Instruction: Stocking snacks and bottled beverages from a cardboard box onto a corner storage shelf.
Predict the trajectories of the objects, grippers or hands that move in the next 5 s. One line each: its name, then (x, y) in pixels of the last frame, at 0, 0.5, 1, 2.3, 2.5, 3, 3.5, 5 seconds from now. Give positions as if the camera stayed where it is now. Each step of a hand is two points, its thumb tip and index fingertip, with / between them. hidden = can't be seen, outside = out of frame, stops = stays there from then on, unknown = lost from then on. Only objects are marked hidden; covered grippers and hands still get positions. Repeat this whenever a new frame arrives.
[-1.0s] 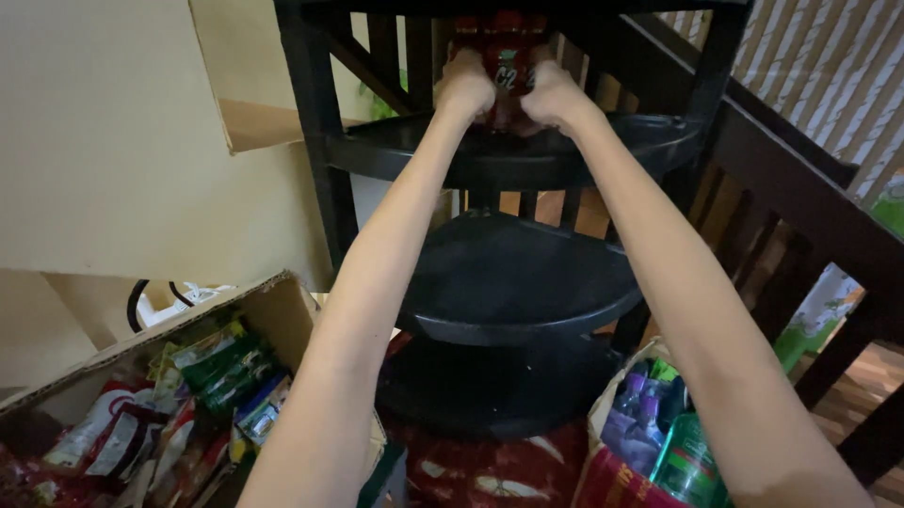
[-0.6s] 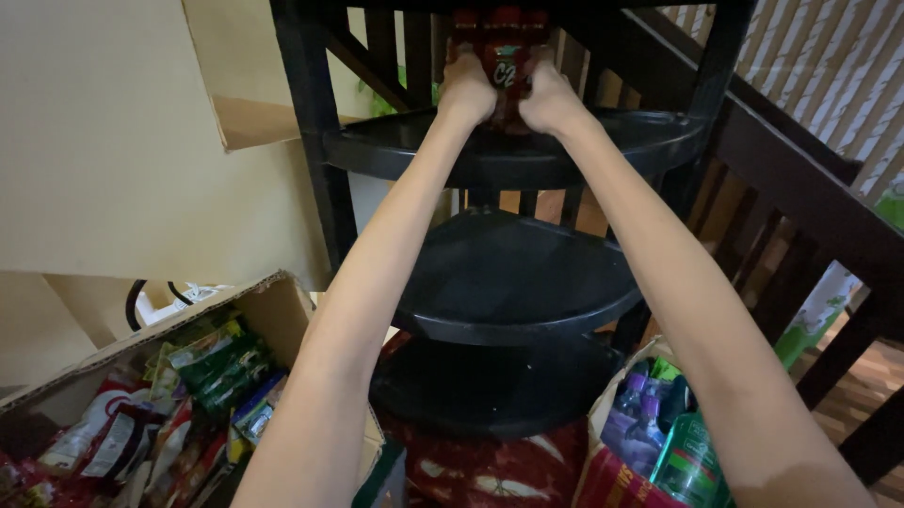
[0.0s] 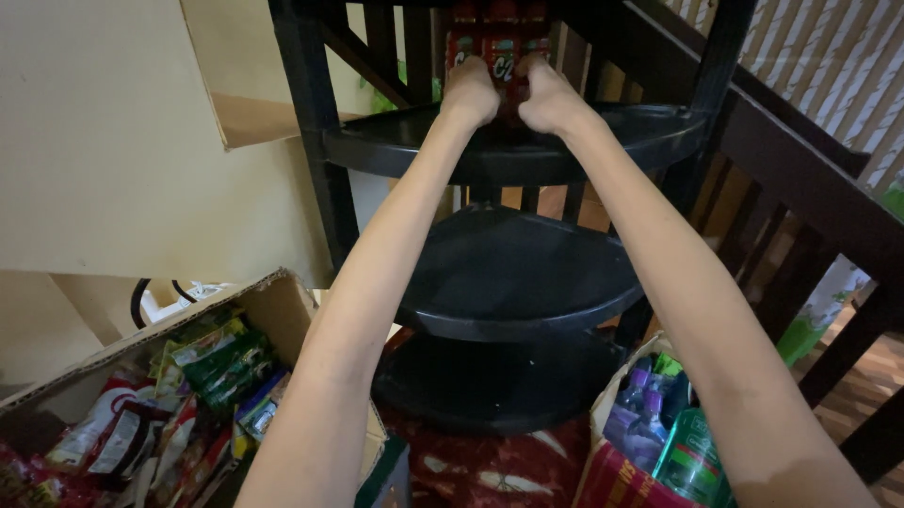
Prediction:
open cardboard snack box: (177, 399) (177, 399) (177, 399) (177, 399) (177, 399) (177, 399) (132, 464) outside
bunch of red and white snack packets: (138, 456) (138, 456) (138, 456) (138, 456) (138, 456) (99, 484) (99, 502) outside
left hand: (483, 98)/(478, 80) (486, 96)/(481, 75) (485, 97)/(485, 85) (87, 414)/(86, 395) outside outside/(21, 496) outside outside
right hand: (535, 107)/(525, 65) (531, 109)/(519, 70) (528, 106)/(519, 70) (110, 387)/(83, 366) outside outside/(46, 486) outside outside

